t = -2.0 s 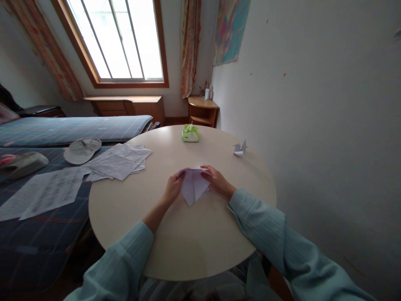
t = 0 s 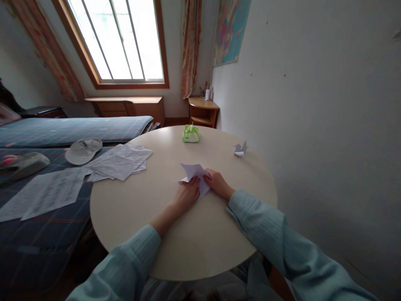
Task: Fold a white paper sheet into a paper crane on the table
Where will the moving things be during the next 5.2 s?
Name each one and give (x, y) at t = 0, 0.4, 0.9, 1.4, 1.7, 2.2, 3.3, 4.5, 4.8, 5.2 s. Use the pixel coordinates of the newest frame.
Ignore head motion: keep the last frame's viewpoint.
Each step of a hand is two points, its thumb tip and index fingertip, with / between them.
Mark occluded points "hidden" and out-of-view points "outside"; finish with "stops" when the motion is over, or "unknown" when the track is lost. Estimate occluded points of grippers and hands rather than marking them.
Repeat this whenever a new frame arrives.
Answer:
partly folded white origami paper: (197, 177) (195, 176) (192, 171) (193, 169) (199, 171) (198, 174) (202, 180) (199, 193) stops
left hand: (197, 189)/(201, 181) (200, 185)/(200, 177) (201, 183)/(200, 176) (202, 183)/(202, 177) (198, 183)/(200, 181) (192, 174)/(187, 166) (193, 176)/(199, 177) (196, 176)/(194, 179) (195, 175)/(194, 178) (194, 175)/(192, 176)
right hand: (204, 177)/(200, 175) (203, 178)/(199, 175) (205, 178)/(200, 174) (206, 177)/(199, 174) (208, 175)/(206, 176) (207, 174)/(205, 176) (208, 170)/(204, 169) (203, 182)/(198, 181) stops

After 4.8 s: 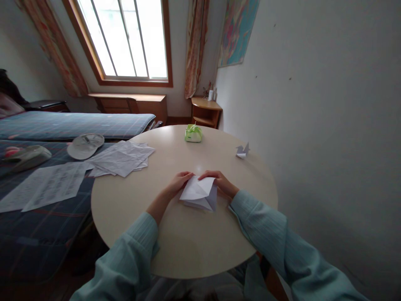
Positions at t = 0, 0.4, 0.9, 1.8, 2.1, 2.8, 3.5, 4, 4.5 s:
partly folded white origami paper: (200, 192) (199, 192) (198, 192) (198, 185) (196, 180) (195, 184) (193, 184) (192, 186) (195, 188)
left hand: (196, 174)/(195, 177) (195, 174)/(193, 176) (193, 174)/(194, 171) (198, 179)/(195, 174) (194, 175)/(191, 173) (193, 180)/(188, 179) (184, 176)/(185, 172) (185, 178)/(186, 177) (192, 188)/(195, 176)
right hand: (205, 182)/(200, 181) (206, 182)/(200, 181) (206, 183)/(199, 182) (203, 175)/(201, 176) (204, 174)/(203, 171) (204, 177)/(205, 176) (199, 178)/(203, 176) (200, 179)/(200, 176) (196, 181)/(192, 177)

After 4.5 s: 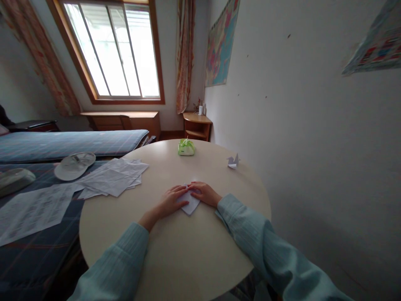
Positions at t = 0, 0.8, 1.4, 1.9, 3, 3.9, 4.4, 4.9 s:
partly folded white origami paper: (190, 201) (189, 200) (187, 203) (188, 200) (188, 199) (187, 200) (184, 192) (188, 189)
left hand: (187, 202)/(190, 190) (189, 211)/(188, 189) (182, 194)/(190, 191) (181, 200)/(188, 193) (190, 201)/(188, 204) (186, 192)/(185, 193) (196, 206)/(200, 201) (196, 201)/(195, 192)
right hand: (191, 194)/(186, 190) (191, 194)/(186, 190) (189, 199)/(184, 193) (193, 197)/(185, 193) (189, 209)/(184, 191) (192, 196)/(186, 191) (196, 193)/(186, 188) (196, 188)/(189, 181)

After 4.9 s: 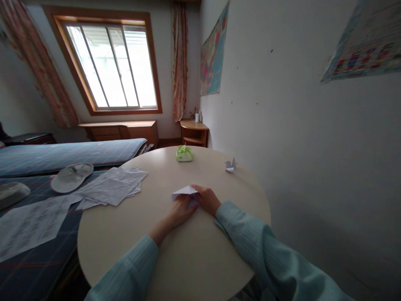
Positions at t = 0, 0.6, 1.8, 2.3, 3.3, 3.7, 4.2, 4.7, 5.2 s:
left hand: (196, 206)/(194, 197) (189, 198)/(190, 193) (181, 200)/(186, 193) (185, 203)/(190, 195) (181, 206)/(188, 206) (180, 212)/(187, 212) (177, 216)/(183, 216) (180, 211)/(188, 204) (183, 213)/(189, 205)
right hand: (195, 193)/(188, 186) (195, 185)/(193, 184) (191, 198)/(187, 199) (191, 196)/(188, 198) (197, 196)/(193, 196) (197, 195)/(193, 196) (197, 196)/(193, 196) (198, 193)/(194, 195) (195, 198)/(192, 199)

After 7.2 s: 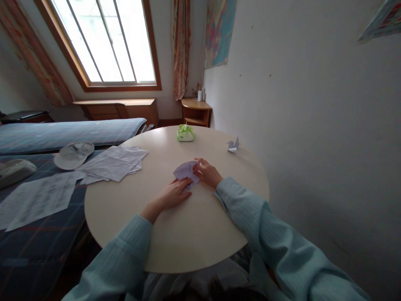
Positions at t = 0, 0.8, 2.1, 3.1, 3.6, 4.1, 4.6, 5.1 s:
partly folded white origami paper: (187, 172) (183, 171) (184, 174) (181, 186) stops
left hand: (190, 193)/(193, 182) (190, 195)/(193, 184) (187, 184)/(187, 183) (185, 186)/(183, 182) (186, 185)/(183, 185) (187, 184)/(184, 186) (187, 185)/(183, 185) (188, 180)/(185, 184)
right hand: (195, 172)/(193, 171) (190, 176)/(190, 176) (188, 180)/(191, 164) (182, 192)/(183, 169) stops

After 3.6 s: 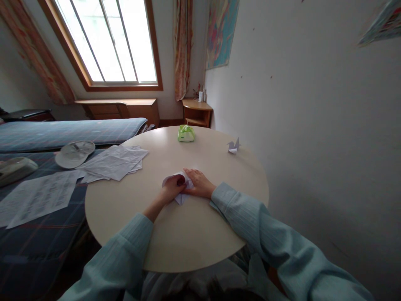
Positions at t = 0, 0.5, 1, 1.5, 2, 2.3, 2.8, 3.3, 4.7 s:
left hand: (186, 185)/(183, 186) (186, 185)/(184, 186) (187, 185)/(183, 186) (188, 181)/(185, 185) (187, 182)/(183, 183) (188, 182)/(183, 185) (187, 182)/(183, 185) (186, 180)/(183, 184) (184, 175)/(184, 179)

